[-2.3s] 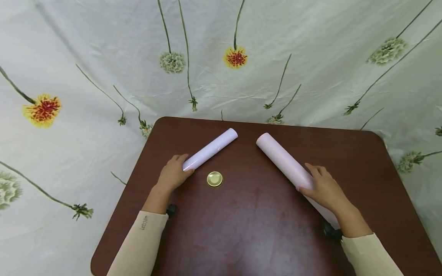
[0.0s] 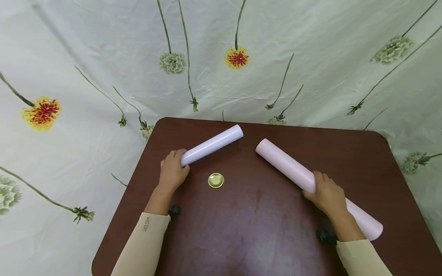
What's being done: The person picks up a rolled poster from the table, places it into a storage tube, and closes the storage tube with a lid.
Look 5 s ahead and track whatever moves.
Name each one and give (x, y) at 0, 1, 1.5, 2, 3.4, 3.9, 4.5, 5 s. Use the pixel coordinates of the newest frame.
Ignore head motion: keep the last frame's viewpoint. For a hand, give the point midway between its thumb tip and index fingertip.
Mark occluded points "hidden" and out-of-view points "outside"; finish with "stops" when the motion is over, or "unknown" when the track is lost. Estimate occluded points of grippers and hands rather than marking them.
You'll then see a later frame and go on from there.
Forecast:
rolled white poster: (211, 146) (216, 144) (220, 148) (220, 152) (222, 158) (223, 159) stops
pink storage tube: (313, 184) (321, 176) (324, 175) (326, 176) (333, 169) (332, 170) (331, 171) (327, 171)
left hand: (178, 157) (181, 153) (183, 155) (183, 156) (184, 157) (184, 157) (187, 158) (191, 159)
right hand: (300, 182) (312, 176) (314, 175) (315, 176) (319, 170) (317, 171) (316, 171) (313, 172)

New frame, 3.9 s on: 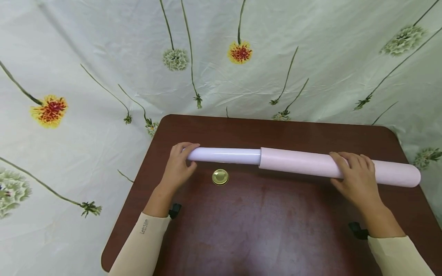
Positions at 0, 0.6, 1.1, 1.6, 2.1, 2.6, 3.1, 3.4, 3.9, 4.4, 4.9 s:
pink storage tube: (338, 166) (337, 167) (333, 167) (331, 168) (329, 168) (328, 168) (327, 167) (327, 168) (325, 167) (325, 167) (320, 167)
left hand: (188, 154) (191, 154) (195, 155) (197, 156) (199, 156) (200, 156) (202, 156) (204, 156) (206, 157) (208, 157) (210, 158)
right hand: (323, 167) (321, 167) (318, 168) (316, 169) (314, 169) (313, 168) (312, 168) (312, 169) (310, 168) (310, 167) (307, 168)

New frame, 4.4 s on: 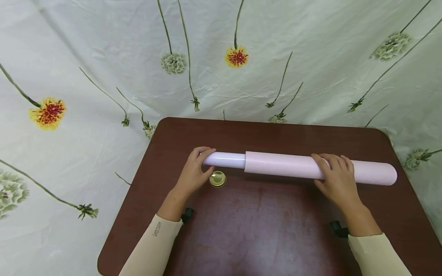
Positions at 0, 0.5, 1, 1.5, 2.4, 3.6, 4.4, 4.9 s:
rolled white poster: (226, 159) (226, 160) (225, 161) (225, 161) (228, 162) (232, 161) (234, 160) (237, 161)
pink storage tube: (320, 168) (316, 168) (314, 168) (313, 168) hidden (311, 168) stops
left hand: (206, 159) (208, 160) (209, 161) (211, 161) (217, 162) (217, 161) (221, 164) (225, 166)

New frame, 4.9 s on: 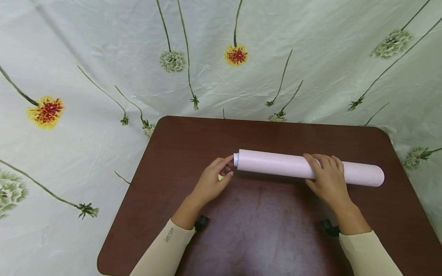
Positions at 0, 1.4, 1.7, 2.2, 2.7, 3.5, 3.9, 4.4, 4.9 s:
round gold lid: (220, 177) (220, 177) (217, 177) (218, 178) (218, 177) (225, 167) (228, 167) stops
left hand: (225, 165) (217, 167) (212, 173) (209, 176) (210, 177) (216, 167) (220, 166) (223, 163) (223, 163)

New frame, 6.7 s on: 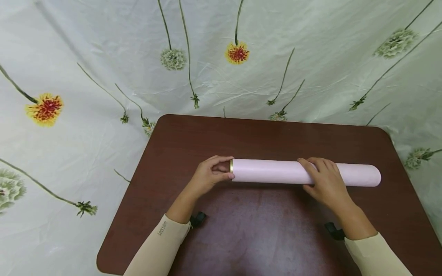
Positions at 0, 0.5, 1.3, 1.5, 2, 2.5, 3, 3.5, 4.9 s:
pink storage tube: (306, 172) (304, 172) (301, 172) (300, 172) (289, 171) (282, 169) (272, 166) (271, 166) hidden
round gold lid: (232, 168) (229, 167) (228, 166) (226, 167) (215, 164) (208, 161) hidden hidden hidden
left hand: (225, 167) (223, 166) (222, 165) (220, 165) (211, 162) (205, 160) (195, 156) (195, 157) unknown
right hand: (293, 173) (290, 173) (287, 173) (285, 173) (284, 171) (291, 170) (304, 171) (302, 171) unknown

